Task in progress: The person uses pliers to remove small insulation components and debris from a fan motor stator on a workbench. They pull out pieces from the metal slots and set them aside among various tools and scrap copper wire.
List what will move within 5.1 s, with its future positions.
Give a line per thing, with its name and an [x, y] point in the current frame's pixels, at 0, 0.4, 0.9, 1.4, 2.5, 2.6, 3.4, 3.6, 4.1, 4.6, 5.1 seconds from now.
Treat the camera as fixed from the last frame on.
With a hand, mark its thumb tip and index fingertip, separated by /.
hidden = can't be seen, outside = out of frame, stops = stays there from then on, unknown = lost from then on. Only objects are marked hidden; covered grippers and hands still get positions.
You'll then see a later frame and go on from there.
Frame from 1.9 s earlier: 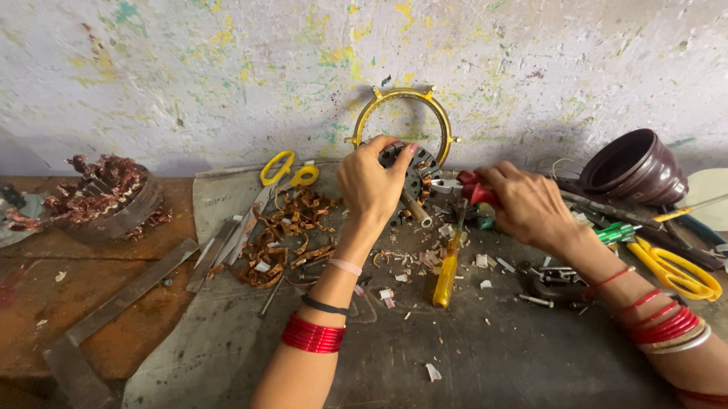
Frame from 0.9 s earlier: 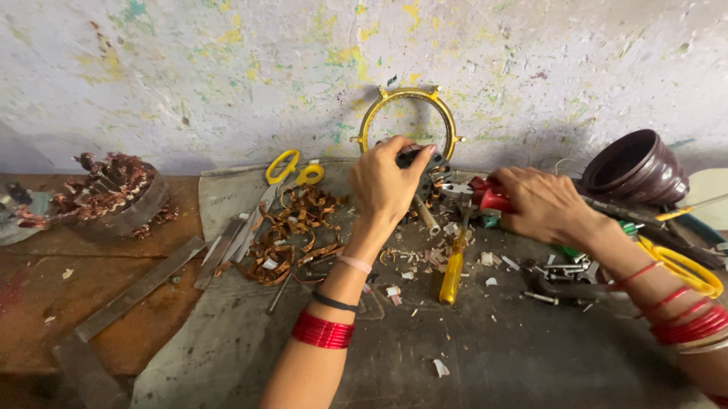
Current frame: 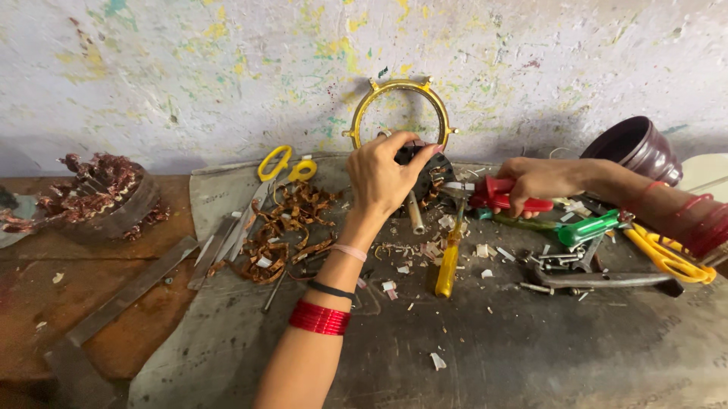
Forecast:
red-handled pliers: [494, 193] [499, 200] [520, 176] [479, 183] [478, 185] [478, 184] [482, 189] [493, 198] [494, 197] [504, 198] [515, 200]
left hand: [436, 147]/[416, 141] [437, 148]/[421, 140] [413, 141]/[401, 145] [411, 136]/[400, 139] [423, 139]/[412, 142] [422, 141]/[410, 142] [432, 148]/[414, 142] [474, 190]/[497, 138] [478, 192]/[511, 136] [475, 188]/[506, 132] [493, 192]/[498, 177]
right hand: [516, 217]/[504, 215] [504, 215]/[496, 216] [523, 194]/[532, 182] [484, 199]/[488, 164] [489, 199]/[498, 173] [492, 197]/[498, 171] [499, 207]/[505, 180] [495, 203]/[502, 183] [506, 203]/[518, 191] [516, 216]/[519, 174] [520, 203]/[526, 179]

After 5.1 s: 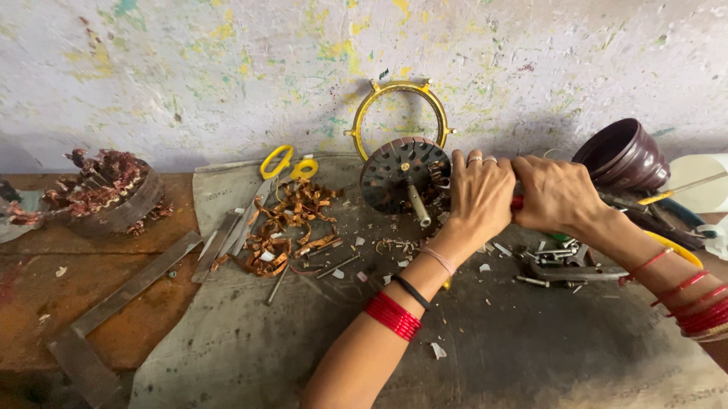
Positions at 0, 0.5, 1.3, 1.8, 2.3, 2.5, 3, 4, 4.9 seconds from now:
red-handled pliers: [513, 195] [513, 196] [515, 195] [516, 192] [488, 184] [489, 186] [489, 182] [492, 173] [485, 181]
left hand: [492, 188]/[497, 173] [497, 182]/[497, 182] [498, 183]/[494, 187] [495, 186]/[491, 188] [489, 109]/[471, 81] [447, 126]/[414, 149] [436, 123]/[409, 149] [434, 122]/[413, 146] [429, 131]/[409, 133]
right hand: [518, 199]/[524, 175] [515, 197]/[520, 176] [516, 196]/[521, 177] [510, 191]/[521, 175] [512, 196]/[519, 174] [507, 199]/[505, 172] [497, 197]/[494, 178] [506, 187]/[507, 196] [499, 199]/[499, 181]

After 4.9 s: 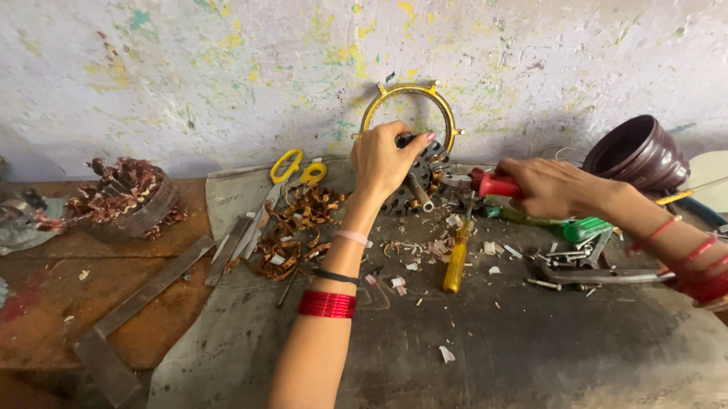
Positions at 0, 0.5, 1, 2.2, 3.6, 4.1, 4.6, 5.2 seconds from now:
right hand: [506, 202]/[506, 184] [504, 185]/[506, 164] [512, 195]/[500, 149] [519, 197]/[506, 159] [520, 200]/[508, 163] [519, 197]/[509, 164] [517, 204]/[516, 175] [516, 212]/[516, 184]

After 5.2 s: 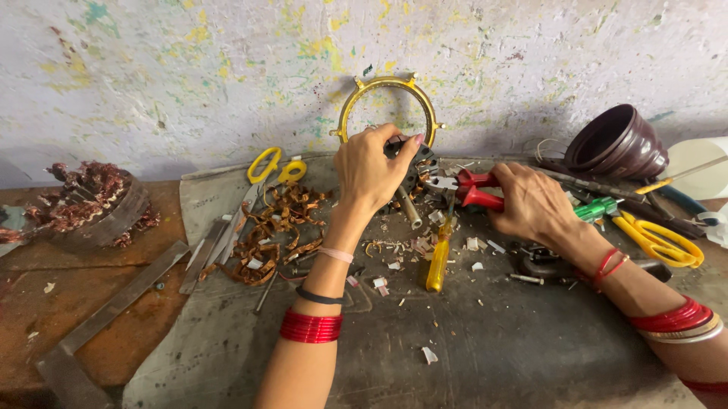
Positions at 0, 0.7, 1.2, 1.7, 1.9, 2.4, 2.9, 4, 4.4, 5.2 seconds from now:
red-handled pliers: [473, 189] [469, 188] [469, 186] [470, 188] [470, 189] [471, 188] hidden [478, 186] [484, 182] [489, 180]
left hand: [421, 138]/[401, 142] [473, 200]/[497, 153] [481, 194]/[488, 167] [483, 191]/[490, 169] [485, 188]/[489, 177] [490, 188]/[488, 184] [487, 152]/[513, 108] [407, 120]/[393, 146] [410, 124]/[389, 151] [424, 128]/[395, 157]
right hand: [498, 208]/[498, 179] [489, 205]/[504, 186] [494, 204]/[499, 174] [496, 204]/[503, 176] [495, 205]/[503, 180] [492, 206]/[499, 180] [506, 208]/[512, 198] [515, 206]/[494, 183] [515, 201]/[518, 196] [519, 195]/[511, 199]

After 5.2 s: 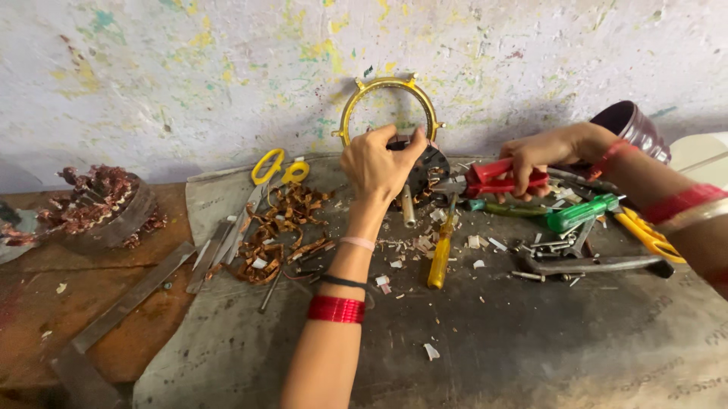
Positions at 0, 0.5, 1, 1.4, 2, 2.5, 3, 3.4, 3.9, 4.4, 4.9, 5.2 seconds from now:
red-handled pliers: [491, 178] [476, 181] [487, 174] [492, 171] [481, 173] [481, 177] [478, 177] [480, 180] [480, 183] [482, 182] [488, 183] [497, 184]
left hand: [425, 128]/[396, 156] [416, 128]/[383, 152] [412, 130]/[379, 158] [411, 127]/[374, 159] [418, 126]/[378, 160] [416, 123]/[381, 157] [419, 126]/[381, 160] [424, 127]/[385, 157] [417, 127]/[384, 159] [418, 128]/[381, 158] [423, 132]/[390, 153] [422, 129]/[389, 156]
right hand: [521, 193]/[513, 197] [495, 197]/[499, 175] [497, 169]/[510, 156] [513, 185]/[506, 156] [510, 187]/[502, 149] [506, 189]/[499, 156] [494, 191]/[493, 157] [492, 190]/[495, 165] [489, 195]/[497, 186] [488, 193]/[508, 202] [481, 186]/[491, 202] [502, 183]/[497, 191]

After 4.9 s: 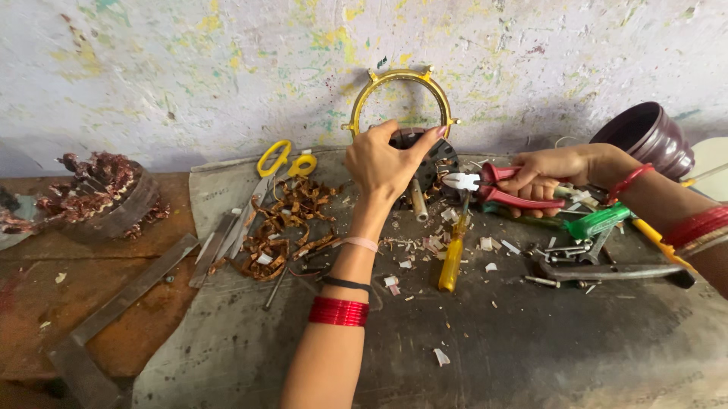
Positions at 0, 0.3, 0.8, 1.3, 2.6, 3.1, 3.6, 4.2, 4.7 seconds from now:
red-handled pliers: [503, 185] [510, 186] [520, 168] [492, 189] [491, 188] [493, 189] [493, 189] [493, 189] [500, 189]
left hand: [439, 131]/[403, 151] [439, 127]/[402, 155] [418, 118]/[392, 150] [423, 121]/[387, 157] [433, 126]/[393, 159] [433, 127]/[398, 158] [437, 129]/[402, 156] [436, 122]/[403, 138] [490, 187]/[509, 159]
right hand: [495, 187]/[505, 204] [517, 185]/[510, 193] [515, 190]/[521, 195] [493, 204]/[494, 170] [500, 204]/[506, 179] [507, 206]/[520, 186] [518, 207]/[512, 189] [510, 201]/[517, 194] [514, 198]/[532, 198]

